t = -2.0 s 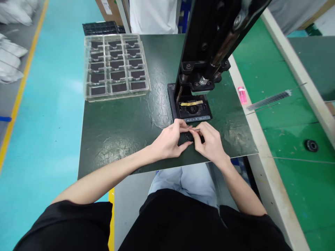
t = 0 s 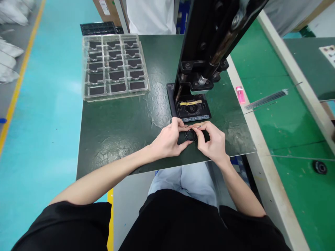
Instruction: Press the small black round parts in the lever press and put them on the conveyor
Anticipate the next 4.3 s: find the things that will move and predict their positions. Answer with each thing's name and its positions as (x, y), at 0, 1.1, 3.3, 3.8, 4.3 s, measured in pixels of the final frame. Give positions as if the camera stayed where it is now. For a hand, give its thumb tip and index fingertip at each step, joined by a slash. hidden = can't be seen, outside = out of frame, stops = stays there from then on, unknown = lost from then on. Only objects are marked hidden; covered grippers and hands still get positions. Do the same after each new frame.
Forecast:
small black round part: (191, 135) (200, 132) (192, 108) stops
left hand: (190, 142)/(187, 127) (180, 118)/(167, 112) (179, 123)/(174, 116) stops
right hand: (195, 129)/(196, 135) (197, 135)/(199, 124) unknown

